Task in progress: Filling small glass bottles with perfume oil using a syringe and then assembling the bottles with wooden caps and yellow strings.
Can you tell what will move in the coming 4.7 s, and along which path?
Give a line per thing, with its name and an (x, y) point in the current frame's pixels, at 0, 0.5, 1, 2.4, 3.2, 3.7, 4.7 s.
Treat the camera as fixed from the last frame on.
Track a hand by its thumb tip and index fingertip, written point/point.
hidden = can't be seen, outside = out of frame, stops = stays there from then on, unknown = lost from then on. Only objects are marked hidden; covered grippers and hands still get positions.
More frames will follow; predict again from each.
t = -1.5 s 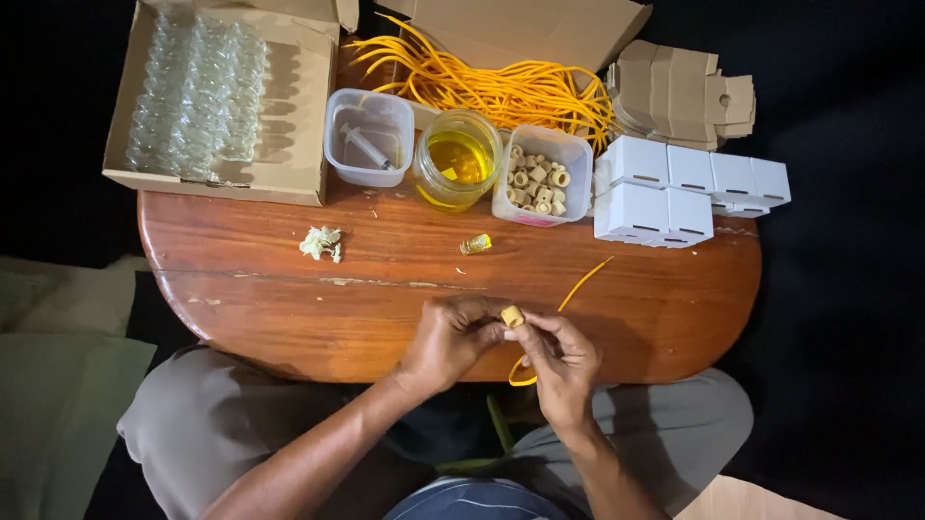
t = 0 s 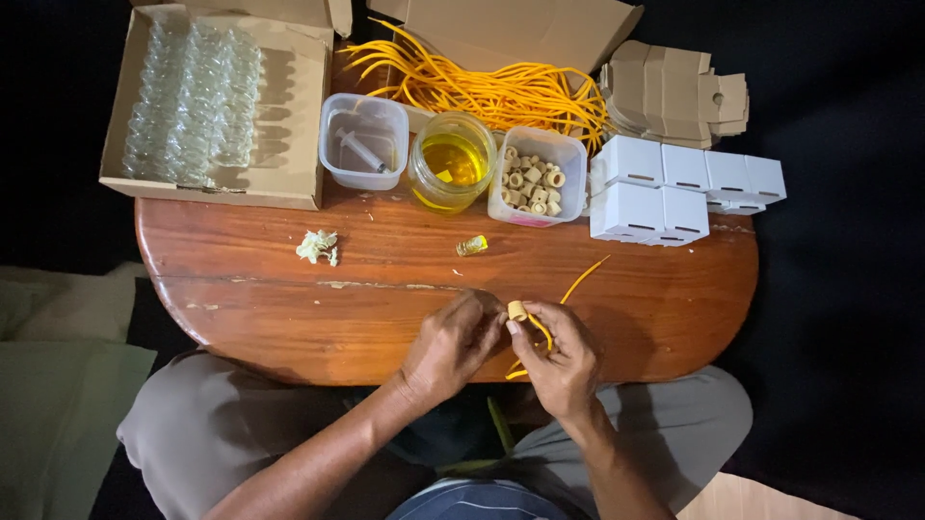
wooden bottle cap: (516, 309) (513, 308) (512, 311) (512, 312) (530, 304) (512, 311) (474, 294)
yellow string: (546, 334) (544, 331) (544, 332) (543, 328) (552, 315) (541, 319) (522, 312)
left hand: (504, 319)/(500, 318) (501, 315)/(497, 315) (493, 317)/(495, 314) (492, 317)/(497, 316) (505, 321)/(501, 315) (477, 291)/(479, 297) (459, 278)/(469, 276)
right hand: (516, 323)/(528, 307) (510, 323)/(523, 307) (509, 322)/(520, 308) (508, 326)/(518, 304) (534, 322)/(537, 294) (513, 326)/(514, 302) (543, 323)/(555, 289)

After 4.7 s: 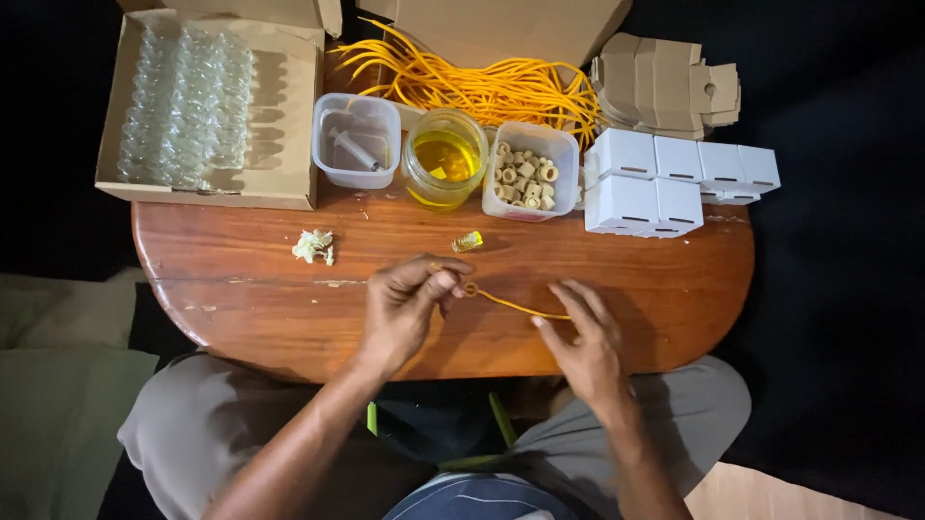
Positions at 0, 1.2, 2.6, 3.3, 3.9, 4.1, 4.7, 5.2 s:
wooden bottle cap: (470, 289) hidden (464, 338) (505, 355) hidden hidden hidden (515, 277)
yellow string: (517, 306) (498, 315) (540, 307) (597, 360) (602, 418) (596, 395) (539, 346) (543, 327)
left hand: (454, 273)/(464, 272) (481, 298)/(480, 300) (482, 331)/(487, 329) (515, 365)/(522, 325) (493, 427)/(491, 373) (498, 408)/(497, 362) (525, 331)/(521, 267) (465, 248)/(450, 227)
right hand: (540, 317)/(551, 282) (502, 315)/(501, 309) (616, 295)/(607, 285) (704, 378)/(698, 366) (738, 426)/(727, 419) (710, 394)/(702, 385) (577, 358)/(565, 329) (522, 283)/(513, 266)

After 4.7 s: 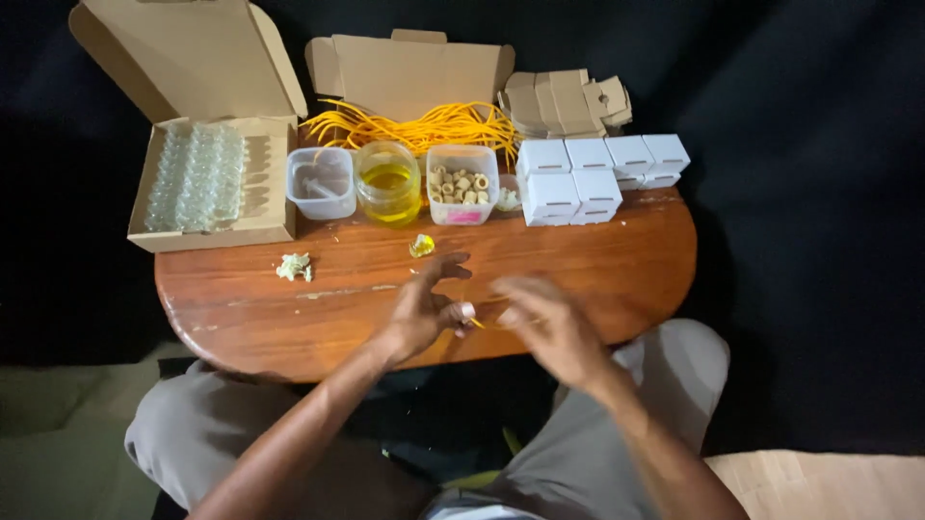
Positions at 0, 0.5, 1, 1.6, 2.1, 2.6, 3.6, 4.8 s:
wooden bottle cap: hidden (465, 278) (471, 291) hidden hidden (366, 295) (393, 297) (393, 297)
yellow string: (483, 315) (488, 303) (503, 311) (478, 297) (455, 285) (437, 275) (407, 292) (416, 289)
left hand: (473, 308)/(463, 257) (416, 252)/(403, 239) (435, 260)/(403, 227) (480, 306)/(474, 291) (436, 277)/(436, 272) (365, 278)/(354, 261) (467, 300)/(470, 300) (470, 290)/(474, 302)
right hand: (507, 311)/(494, 289) (462, 267)/(455, 256) (476, 275)/(468, 261) (465, 295)/(461, 276) (472, 286)/(471, 306) (487, 271)/(503, 290) (478, 282)/(471, 284) (471, 284)/(465, 278)

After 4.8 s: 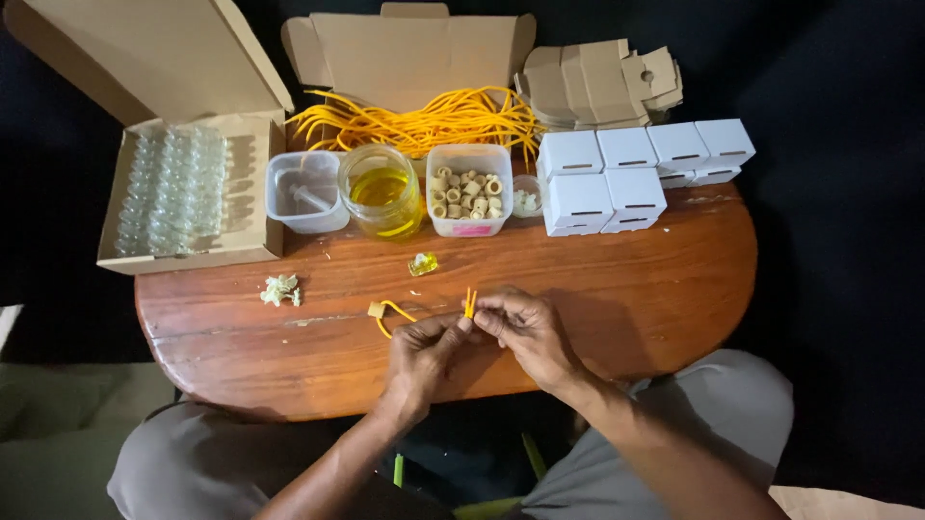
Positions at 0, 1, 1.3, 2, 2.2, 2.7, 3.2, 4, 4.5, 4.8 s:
wooden bottle cap: (376, 309) (376, 309) (376, 309) (475, 300) (472, 300) (472, 300) (472, 300) (472, 300) (470, 302) (522, 323)
yellow string: (412, 319) (510, 316) (515, 315) (500, 314) (491, 316) (492, 316) (485, 306) (484, 315) (476, 314) (433, 329)
left hand: (476, 320)/(480, 332) (459, 167)/(456, 170) (460, 168)/(457, 169) (472, 323)/(471, 312) (472, 324)/(471, 315) (471, 330)/(473, 320) (474, 331)/(476, 321) (453, 329)/(462, 327) (464, 339)/(459, 347) (357, 297)/(362, 311)
right hand: (476, 314)/(470, 306) (522, 269)/(511, 277) (519, 271)/(510, 272) (491, 315)/(487, 314) (486, 317)/(482, 316) (483, 318)/(480, 321) (485, 320)/(493, 333) (475, 331)/(463, 321) (467, 358)/(467, 350) (488, 336)/(482, 324)

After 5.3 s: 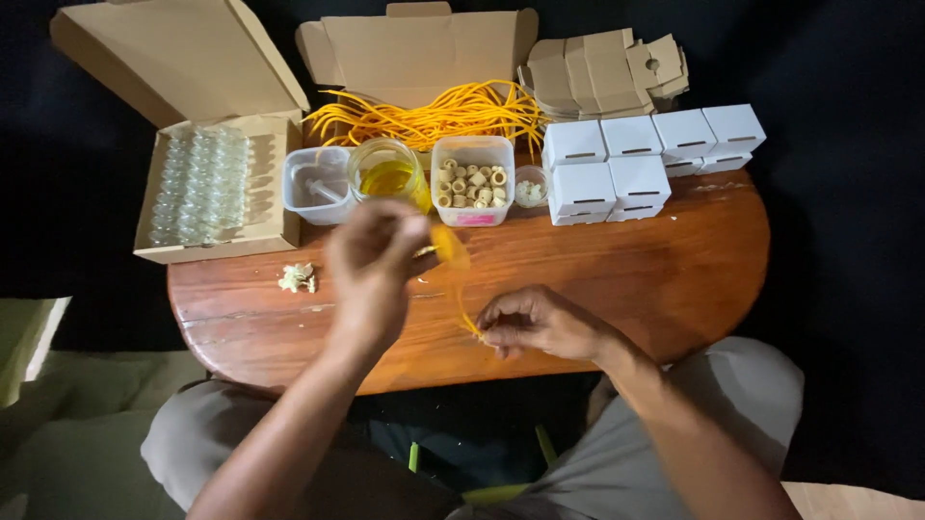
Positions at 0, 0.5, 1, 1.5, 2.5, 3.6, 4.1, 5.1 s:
wooden bottle cap: (505, 322) (487, 337) (477, 321) (472, 323) hidden (491, 286) (494, 277) (490, 301)
yellow string: (457, 282) (488, 300) (489, 285) (487, 282) (489, 286) (522, 291) (516, 293) (505, 297)
small glass bottle of yellow oil: (430, 254) (430, 254) (430, 254) (430, 254) (430, 254) (430, 254) (477, 298) (472, 308)
left hand: (424, 223)/(414, 225) (457, 310)/(455, 320) (491, 332)/(490, 333) (490, 343)/(479, 300) (484, 322)/(481, 314) (437, 266)/(411, 247) (481, 310)/(482, 294) (490, 314)/(489, 302)
right hand: (487, 340)/(484, 341) (486, 329)/(474, 317) (480, 316)/(481, 323) (471, 316)/(476, 316) (468, 317)/(471, 314) (496, 295)/(488, 274) (502, 280)/(483, 265) (492, 311)/(492, 296)

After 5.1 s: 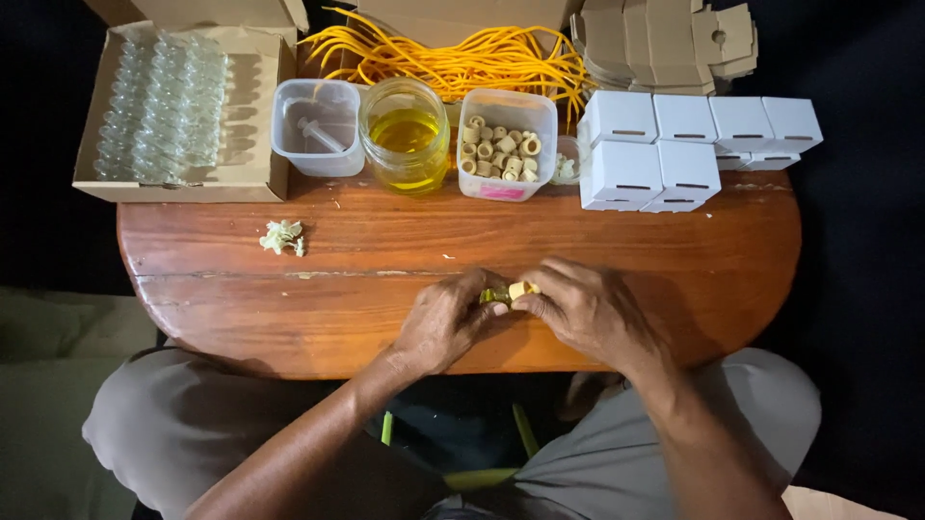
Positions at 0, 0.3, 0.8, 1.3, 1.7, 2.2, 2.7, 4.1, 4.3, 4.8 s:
wooden bottle cap: (517, 290) (520, 290) (520, 291) (518, 288) (517, 292) (516, 289) (510, 303) (509, 289) (495, 277) (483, 269)
yellow string: (533, 287) (532, 287) (531, 289) (531, 341) (542, 347) (541, 345) (555, 366) (518, 315) (559, 290) (559, 248)
small glass bottle of yellow oil: (494, 296) (496, 295) (496, 295) (494, 294) (494, 296) (492, 298) (492, 308) (491, 300) (477, 288) (463, 279)
small wooden bead: hidden hidden hidden hidden hidden (538, 295) hidden hidden (513, 270) (504, 262)
left hand: (512, 304)/(509, 288) (510, 304)/(507, 288) (514, 302)/(503, 293) (504, 301)/(501, 288) (512, 300)/(502, 291) (509, 307)/(507, 284) (511, 315)/(503, 289) (510, 304)/(516, 280) (490, 294)/(491, 264) (480, 286)/(481, 261)
right hand: (518, 302)/(517, 283) (515, 302)/(522, 290) (508, 307)/(522, 287) (505, 304)/(502, 276) (503, 307)/(503, 281) (505, 298)/(501, 277) (510, 293)/(517, 307) (505, 302)/(505, 258) (549, 276)/(531, 270) (602, 240)/(603, 239)

